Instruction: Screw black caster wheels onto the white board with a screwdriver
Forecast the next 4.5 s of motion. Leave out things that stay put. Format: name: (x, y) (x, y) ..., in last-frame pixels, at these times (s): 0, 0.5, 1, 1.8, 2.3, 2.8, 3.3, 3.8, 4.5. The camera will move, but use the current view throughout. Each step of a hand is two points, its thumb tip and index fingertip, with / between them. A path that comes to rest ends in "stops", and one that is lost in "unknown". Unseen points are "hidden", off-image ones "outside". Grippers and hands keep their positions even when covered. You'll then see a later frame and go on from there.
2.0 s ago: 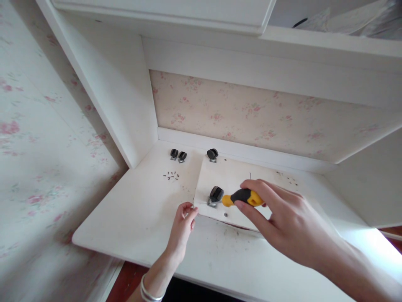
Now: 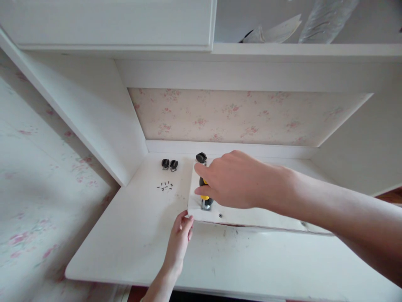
right hand: (200, 187)/(203, 177) (204, 193)/(203, 182) (205, 194)/(206, 181) (202, 191)/(212, 180) (204, 195)/(203, 186) (201, 193)/(214, 183) (205, 193)/(219, 183) (201, 196)/(216, 182) (203, 196)/(212, 182)

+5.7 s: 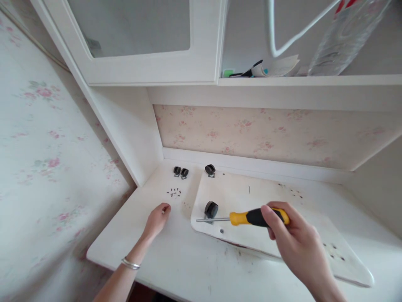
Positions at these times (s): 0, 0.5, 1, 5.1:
yellow and black screwdriver: (244, 218) (254, 238) (263, 255) (262, 248)
small dark screw: hidden hidden (179, 196) (213, 209)
left hand: (170, 207)/(172, 209) (173, 195)/(172, 198) (180, 197)/(179, 199) (214, 239)/(219, 250)

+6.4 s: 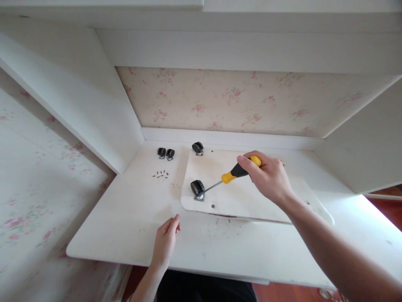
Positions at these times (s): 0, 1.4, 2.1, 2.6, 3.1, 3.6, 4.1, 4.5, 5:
yellow and black screwdriver: (231, 176) (225, 174) (215, 172) stops
left hand: (178, 217)/(176, 231) (178, 216)/(176, 230) (179, 216)/(177, 230) (180, 218)/(177, 231) (180, 219)/(178, 234) (181, 221)/(177, 235) (183, 222)/(178, 236) (177, 213)/(186, 212) (179, 209)/(188, 220)
right hand: (239, 156)/(241, 166) (229, 154)/(235, 166) (217, 159)/(213, 152) (212, 160)/(214, 156) (212, 158)/(215, 149) (211, 152)/(219, 150) (209, 156)/(221, 155) (210, 157)/(218, 153) (214, 163)/(227, 157)

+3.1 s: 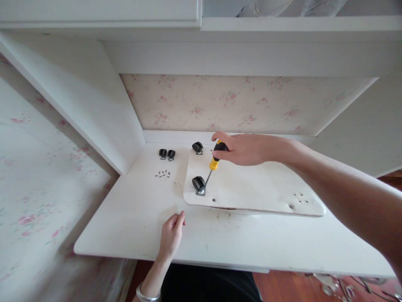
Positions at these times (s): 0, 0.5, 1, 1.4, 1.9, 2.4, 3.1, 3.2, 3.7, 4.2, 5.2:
left hand: (184, 213)/(182, 227) (184, 215)/(181, 228) (186, 215)/(182, 229) (180, 206)/(189, 207) (182, 202)/(191, 213) (183, 204)/(191, 215) (183, 202)/(190, 216) (183, 202)/(190, 217) (184, 201)/(190, 217) (183, 201)/(190, 218) (183, 203)/(191, 211)
right hand: (212, 152)/(214, 145) (211, 146)/(218, 146) (210, 150)/(220, 150) (210, 150)/(217, 148) (214, 155)/(225, 151) (213, 158)/(211, 150) (212, 157)/(216, 150) (210, 151)/(226, 149) (209, 158)/(210, 151) (207, 152)/(223, 150) (207, 165)/(222, 156)

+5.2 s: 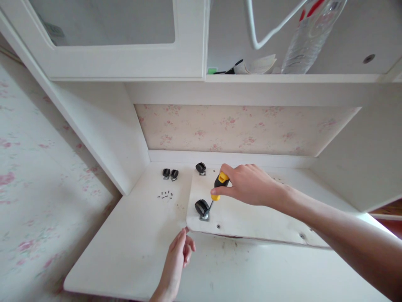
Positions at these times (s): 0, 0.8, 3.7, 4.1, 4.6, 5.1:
yellow and black screwdriver: (217, 191) (219, 193) hidden hidden hidden (233, 229)
small dark screw: hidden hidden (181, 214) (179, 212) (172, 213) (191, 216)
left hand: (187, 230)/(195, 240) (186, 231)/(190, 234) (181, 216)/(183, 215) (180, 216)/(181, 218) (174, 217)/(173, 219) (186, 226)/(187, 229)
right hand: (211, 190)/(225, 180) (220, 186)/(226, 183) unknown

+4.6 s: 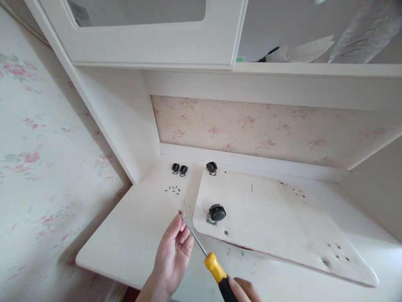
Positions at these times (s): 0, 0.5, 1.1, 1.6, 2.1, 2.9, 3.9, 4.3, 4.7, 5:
yellow and black screwdriver: hidden (245, 242) (222, 184) (200, 187) (195, 189) (194, 190) (192, 191) (195, 195) stops
small dark screw: (180, 212) (200, 218) (198, 201) (194, 216) hidden hidden hidden hidden hidden hidden
left hand: (181, 216)/(180, 218) (194, 229)/(194, 230) (177, 239)/(179, 240) (176, 241)/(180, 242) (178, 242)/(182, 244) (180, 244)/(185, 247) stops

